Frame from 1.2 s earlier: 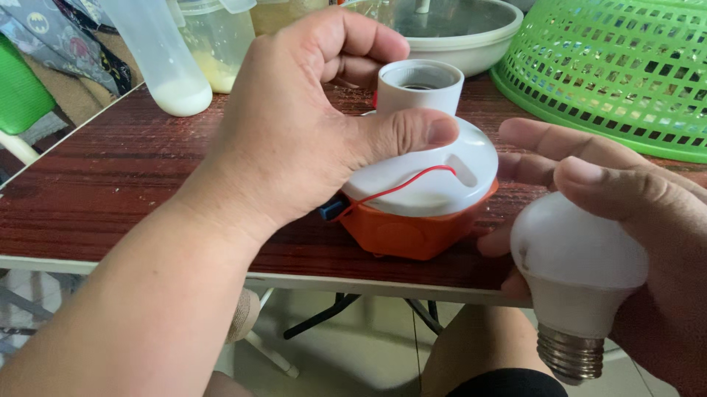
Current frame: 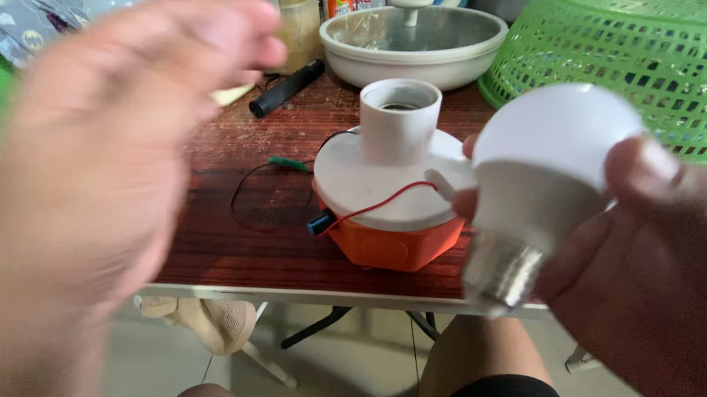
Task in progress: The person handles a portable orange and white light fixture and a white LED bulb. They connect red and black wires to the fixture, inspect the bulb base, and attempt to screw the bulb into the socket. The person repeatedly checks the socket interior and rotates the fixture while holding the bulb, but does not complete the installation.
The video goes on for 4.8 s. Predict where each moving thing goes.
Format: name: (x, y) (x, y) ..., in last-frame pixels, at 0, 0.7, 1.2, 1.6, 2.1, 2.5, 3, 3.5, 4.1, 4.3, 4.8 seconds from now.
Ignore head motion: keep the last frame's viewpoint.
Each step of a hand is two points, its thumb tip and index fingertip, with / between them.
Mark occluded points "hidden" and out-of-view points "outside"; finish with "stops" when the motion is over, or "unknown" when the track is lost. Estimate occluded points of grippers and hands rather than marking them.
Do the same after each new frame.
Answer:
white LED bulb: (541, 187) (498, 213) (428, 211) (371, 163) (377, 159) (362, 163) (353, 174) (358, 180) (342, 181) (251, 144) (250, 153)
left hand: (221, 39)/(259, 26) (308, 194)/(307, 53) (491, 302)/(433, 143) (385, 208)/(368, 107) (407, 196)/(360, 83) (391, 216)/(357, 110) (396, 227)/(341, 89) (373, 222)/(348, 119) (385, 278)/(366, 153) (330, 240)/(280, 103) (310, 212)/(231, 75)
right hand: (615, 136)/(519, 134) (507, 298)/(504, 95) (397, 296)/(505, 82) (457, 232)/(434, 142) (440, 220)/(449, 148) (461, 226)/(457, 152) (440, 232)/(450, 159) (456, 233)/(457, 157) (461, 233)/(445, 168) (462, 157)/(486, 78) (365, 155)/(369, 113)

